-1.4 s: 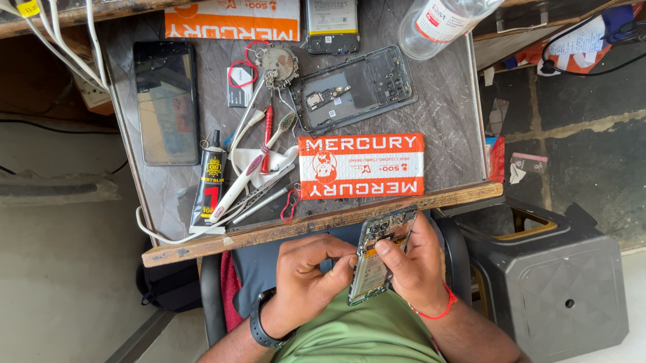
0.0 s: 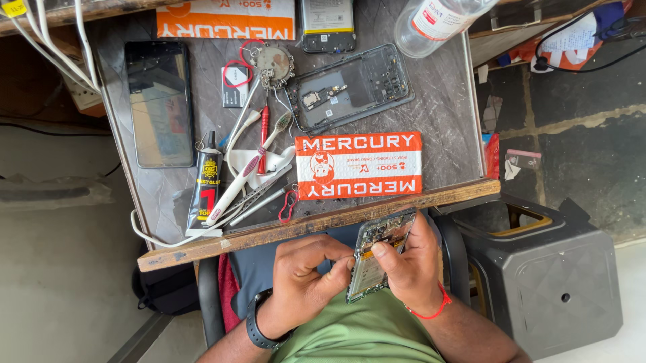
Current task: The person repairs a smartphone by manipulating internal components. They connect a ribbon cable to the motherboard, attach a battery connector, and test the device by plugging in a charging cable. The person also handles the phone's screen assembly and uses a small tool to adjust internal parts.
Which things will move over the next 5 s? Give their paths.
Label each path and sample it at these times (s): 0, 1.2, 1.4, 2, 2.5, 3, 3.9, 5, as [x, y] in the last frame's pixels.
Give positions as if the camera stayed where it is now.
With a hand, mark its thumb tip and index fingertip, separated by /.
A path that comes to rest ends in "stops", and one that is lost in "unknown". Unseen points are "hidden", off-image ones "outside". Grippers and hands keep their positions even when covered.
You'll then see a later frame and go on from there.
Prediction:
smartphone with back cover removed: [378, 254] [378, 252] [379, 252] [380, 252] [381, 254] [421, 256] [394, 310] [368, 157]
left hand: [351, 261]/[348, 261] [351, 260]/[349, 258] [351, 259]/[348, 257] [352, 259]/[349, 259] [361, 266]/[363, 262] [365, 278]/[370, 269] [371, 319]/[372, 301] [356, 160]/[348, 148]
right hand: [376, 244]/[380, 215] [377, 242]/[382, 211] [376, 242]/[382, 210] [378, 243]/[383, 210] [388, 242]/[381, 221] [421, 206]/[375, 217] [370, 298]/[347, 289] [373, 147]/[365, 146]

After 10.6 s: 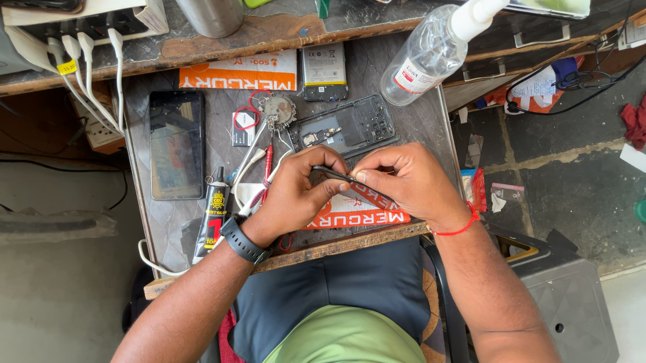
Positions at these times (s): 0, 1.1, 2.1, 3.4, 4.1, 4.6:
smartphone with back cover removed: [353, 180] [353, 181] [353, 180] [392, 149] [384, 152] [392, 145]
white charging cable: [176, 274] [176, 274] [176, 274] [164, 282] [160, 277] [174, 243]
left hand: [347, 187]/[341, 176] [347, 187]/[340, 176] [346, 186]/[340, 175] [245, 157]/[240, 157] [333, 204]/[331, 192] [341, 190]/[336, 180]
right hand: [361, 175]/[354, 174] [360, 175]/[353, 174] [360, 175]/[353, 174] [391, 167]/[384, 129] [381, 169]/[378, 139] [384, 163]/[385, 134]

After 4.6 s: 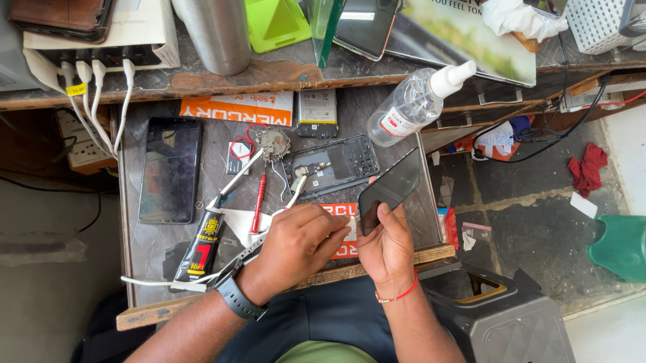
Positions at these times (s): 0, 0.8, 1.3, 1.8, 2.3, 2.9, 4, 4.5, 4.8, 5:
smartphone with back cover removed: [390, 191] [395, 191] [395, 194] [396, 196] [401, 196] [400, 192] [385, 206] [350, 217] [362, 204] [371, 211]
white charging cable: [180, 283] [183, 294] [180, 298] [281, 293] stops
left hand: [346, 233]/[342, 223] [341, 236]/[335, 230] [348, 249]/[333, 229] [287, 199]/[276, 192] [124, 122]/[109, 125] [152, 133]/[132, 120] [339, 235]/[333, 213] [332, 223]/[341, 198] [336, 221]/[344, 193] [338, 225]/[342, 198]
right hand: [383, 207]/[382, 180] [374, 209]/[387, 178] [374, 212]/[384, 186] [370, 215]/[386, 188] [377, 214]/[392, 188] [377, 213]/[393, 186] [369, 223]/[373, 195] [351, 233]/[341, 201] [366, 222]/[355, 190] [402, 218]/[369, 196]

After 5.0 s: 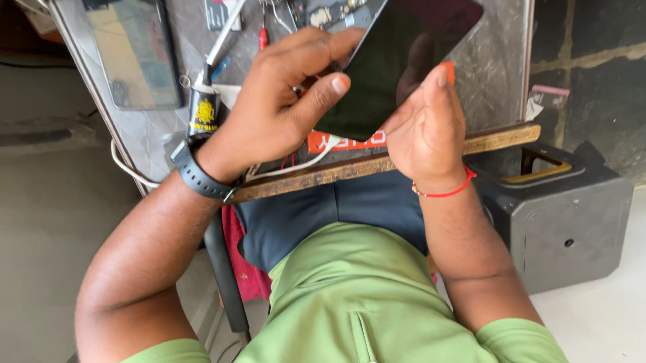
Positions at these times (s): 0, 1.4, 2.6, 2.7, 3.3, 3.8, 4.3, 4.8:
smartphone with back cover removed: [397, 63] [382, 88] [376, 98] [370, 101] [375, 91] [377, 89] [377, 87] [382, 89]
left hand: [345, 83]/[354, 42] [336, 102]/[352, 64] [379, 140]/[377, 49] [371, 120]/[330, 11] [315, 83]/[294, 69] [326, 94]/[291, 99] [312, 86]/[314, 59] [314, 84]/[323, 60]
right hand: [444, 74]/[397, 44] [436, 79]/[382, 58] [417, 91]/[377, 62] [411, 93]/[376, 63] [425, 85]/[384, 63] [428, 82]/[392, 70] [429, 80]/[383, 66] [434, 82]/[387, 62]

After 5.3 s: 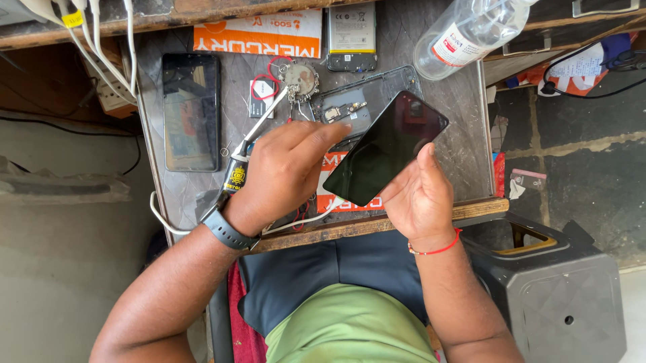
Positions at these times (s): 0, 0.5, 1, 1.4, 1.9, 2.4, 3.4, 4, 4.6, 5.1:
smartphone with back cover removed: [386, 148] [388, 148] [397, 144] [398, 144] [397, 145] [404, 147] [452, 200] [454, 202] [422, 173] [402, 151]
white charging cable: [293, 223] [293, 223] [293, 223] [293, 223] [293, 223] [293, 223] [293, 223] [293, 223] [183, 233] [163, 234]
left hand: [324, 151]/[340, 133] [337, 151]/[342, 138] [339, 155]/[342, 145] [344, 157]/[341, 149] [343, 155]/[341, 146] [340, 156]/[342, 147] [344, 153]/[345, 145] [346, 155]/[345, 147] [381, 217]/[367, 196] [353, 182]/[345, 175]
right hand: [429, 145]/[398, 128] [435, 145]/[404, 130] [445, 142]/[411, 126] [445, 143]/[406, 123] [444, 146]/[418, 126] [453, 145]/[425, 126] [461, 171]/[453, 183] [466, 170]/[455, 186] [451, 155]/[438, 151] [433, 153]/[418, 145]

